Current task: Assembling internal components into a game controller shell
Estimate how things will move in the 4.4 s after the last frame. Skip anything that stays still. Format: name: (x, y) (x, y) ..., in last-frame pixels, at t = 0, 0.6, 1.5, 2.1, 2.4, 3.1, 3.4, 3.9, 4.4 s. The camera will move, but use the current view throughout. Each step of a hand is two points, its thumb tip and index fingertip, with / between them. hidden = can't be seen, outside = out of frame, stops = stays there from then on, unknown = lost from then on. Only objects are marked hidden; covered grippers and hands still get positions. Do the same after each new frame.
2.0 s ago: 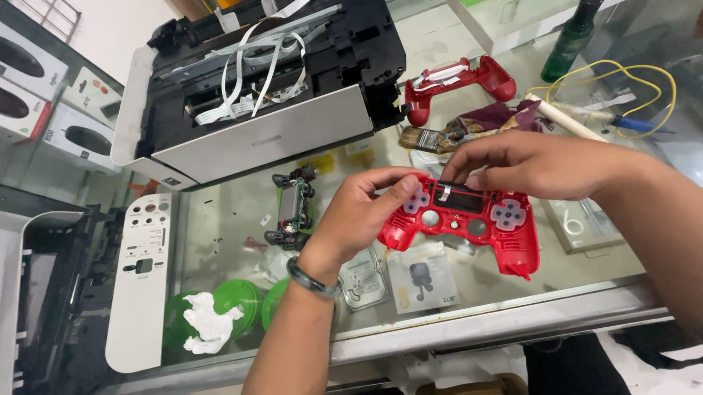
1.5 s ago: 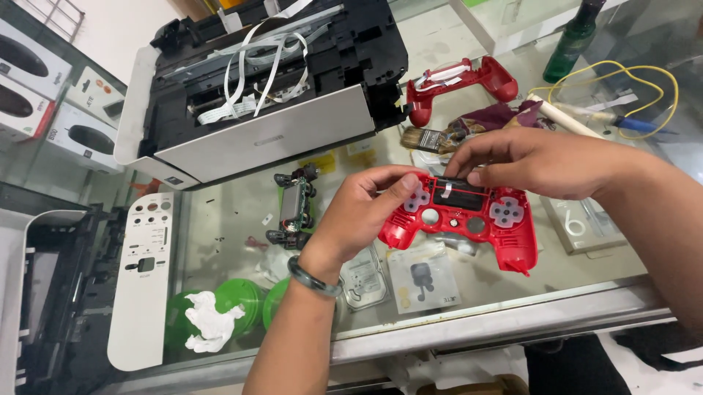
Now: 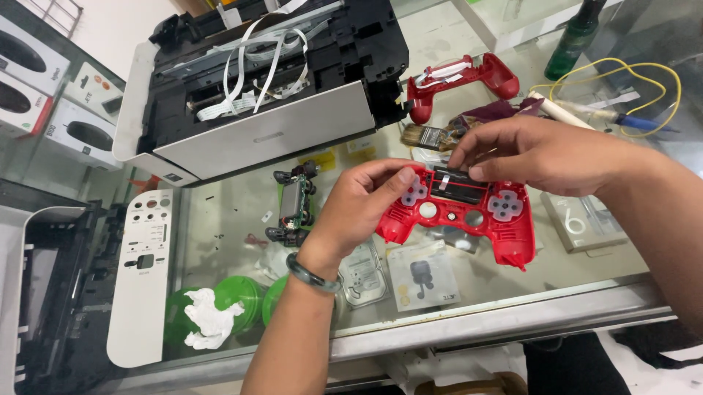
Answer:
red controller front shell: (456, 215) (456, 214) (451, 205) (442, 188) (437, 182) (433, 181) (454, 200) (461, 218) (461, 224)
black controller touchpad: (458, 185) (459, 177) (462, 141) (470, 123) (456, 146) (445, 167) (465, 150) (459, 176) (462, 195)
left hand: (412, 172)/(424, 169) (411, 172)/(424, 166) (404, 168)/(415, 164) (391, 158)/(400, 157) (387, 156)/(395, 153) (392, 155)/(399, 149) (412, 169)/(420, 166) (422, 179)/(431, 175) (424, 182)/(432, 179)
right hand: (472, 173)/(452, 172) (469, 165)/(453, 166) (475, 143)/(468, 124) (494, 113)/(498, 104) (461, 151)/(461, 133) (446, 173)/(439, 158) (473, 145)/(463, 122) (456, 174)/(452, 157) (463, 185)/(447, 175)

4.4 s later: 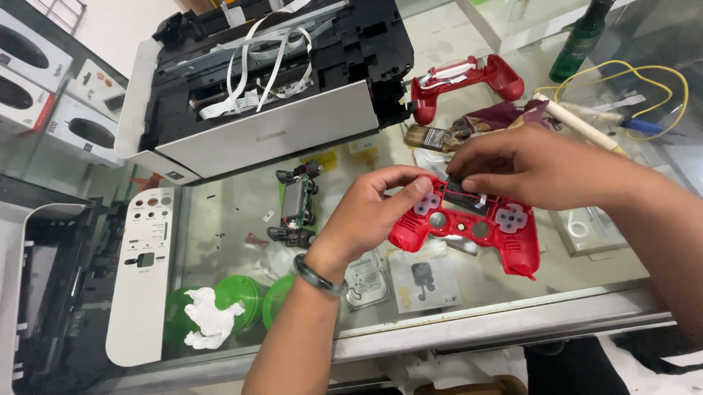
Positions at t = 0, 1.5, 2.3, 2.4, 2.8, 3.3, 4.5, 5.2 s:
red controller front shell: (465, 226) (459, 210) stops
black controller touchpad: (466, 196) (459, 171) (458, 166) (458, 166) (458, 170) (456, 173) (454, 178) (456, 187)
left hand: (428, 183)/(436, 181) (415, 172)/(426, 168) (414, 173)/(423, 169) (414, 173)/(424, 169) (414, 172)/(424, 171) (415, 173)/(425, 172) (415, 167)/(422, 162) (415, 170)/(422, 164)
right hand: (467, 187)/(450, 176) (462, 162)/(444, 151) (462, 162)/(444, 147) (462, 163)/(444, 147) (459, 167)/(443, 155) (461, 176)/(449, 181) (465, 161)/(441, 171) (459, 167)/(444, 184)

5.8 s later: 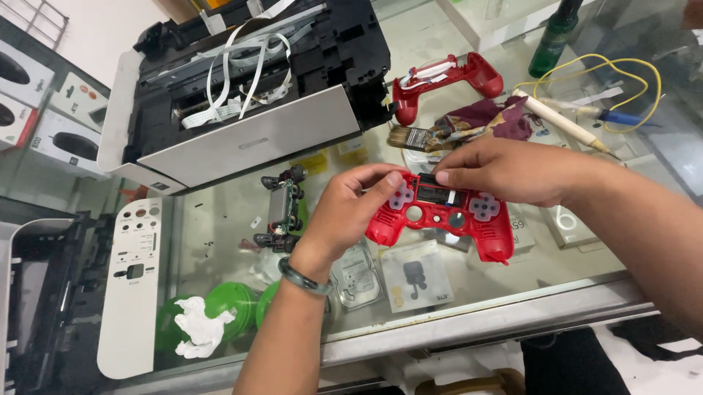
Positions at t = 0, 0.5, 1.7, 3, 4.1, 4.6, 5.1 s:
red controller front shell: (439, 216) (440, 216) (441, 208) (440, 206) (437, 204) (441, 199) (429, 180)
black controller touchpad: (442, 191) (440, 190) (440, 180) (438, 180) hidden hidden (482, 130)
left hand: (398, 176)/(408, 174) (397, 176)/(407, 173) (390, 170)/(399, 163) (394, 167)/(404, 161) (392, 170)/(405, 163) (399, 171)/(402, 161) (383, 168)/(385, 156)
right hand: (436, 178)/(445, 204) (437, 179)/(436, 200) (433, 163)/(410, 163) (430, 166)/(410, 161) (444, 170)/(419, 174) (459, 150)/(420, 155) (453, 141)/(449, 145)

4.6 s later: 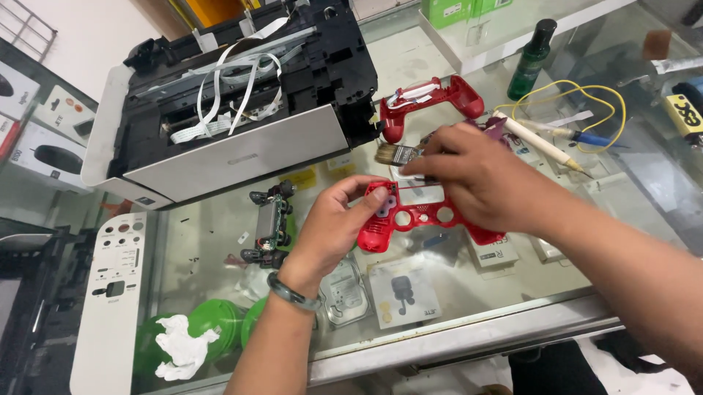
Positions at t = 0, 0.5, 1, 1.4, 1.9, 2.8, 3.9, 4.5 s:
red controller front shell: (425, 215) (414, 196) (413, 199) (410, 203) (411, 203) (406, 201) (405, 201) (401, 195)
black controller touchpad: hidden (463, 150) (459, 152) (456, 156) (457, 155) (453, 155) (449, 154) (448, 147)
left hand: (385, 188)/(388, 178) (369, 185)/(371, 173) (379, 195)/(374, 179) (377, 198)/(369, 182) (378, 197)/(372, 181) (372, 193)/(369, 176) (370, 196)/(370, 178) (360, 202)/(365, 175)
right hand: (442, 168)/(405, 173) (436, 159)/(433, 163) (434, 171)/(423, 165) (434, 175)/(424, 164) (435, 175)/(426, 164) (433, 177)/(423, 166) (427, 174)/(420, 164) (433, 183)/(414, 162)

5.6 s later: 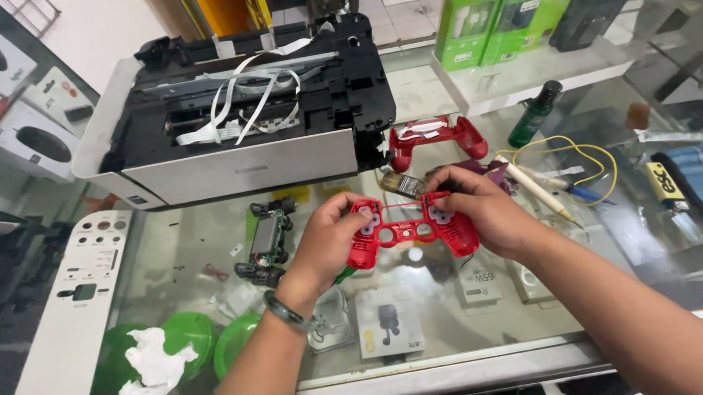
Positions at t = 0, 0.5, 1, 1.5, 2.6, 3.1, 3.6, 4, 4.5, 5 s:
black controller touchpad: (448, 187) (453, 178) (455, 183) (454, 182) (456, 181) (455, 183) (465, 179) (473, 181) (490, 148) (441, 186)
left hand: (368, 217)/(375, 205) (365, 216)/(373, 207) (360, 225)/(372, 207) (356, 224)/(370, 207) (357, 229)/(379, 201) (382, 231)/(393, 211) (377, 213)/(388, 209) (378, 214)/(390, 210) (372, 211)/(387, 208) (370, 210)/(385, 208)
right hand: (438, 210)/(428, 195) (446, 203)/(426, 186) (448, 215)/(424, 190) (449, 214)/(425, 190) (453, 210)/(426, 185) (453, 209)/(425, 188) (450, 188)/(435, 164) (460, 190)/(439, 161) (491, 146)/(505, 135) (443, 202)/(441, 168)

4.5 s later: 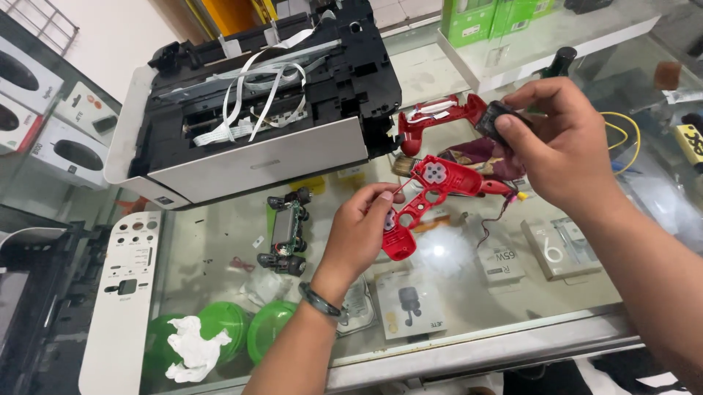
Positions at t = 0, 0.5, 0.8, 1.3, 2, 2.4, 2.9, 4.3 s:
red controller front shell: (422, 202) (416, 203) (417, 207) (423, 207) (444, 230) (442, 244) stops
black controller touchpad: (501, 123) (452, 166) (435, 187) (438, 182) (496, 123) (447, 172) (429, 207) (427, 222)
left hand: (386, 195)/(400, 191) (384, 194)/(398, 191) (390, 198)/(402, 190) (397, 200)/(406, 191) (418, 225)/(425, 219) (412, 231)/(425, 221) (418, 231)/(426, 225) (412, 229)/(412, 211)
right hand: (502, 121)/(516, 108) (455, 181)/(452, 147) (446, 197)/(438, 164) (447, 186)/(435, 164) (510, 127)/(496, 96) (464, 167)/(447, 146) (432, 200)/(425, 192) (440, 213)/(432, 207)

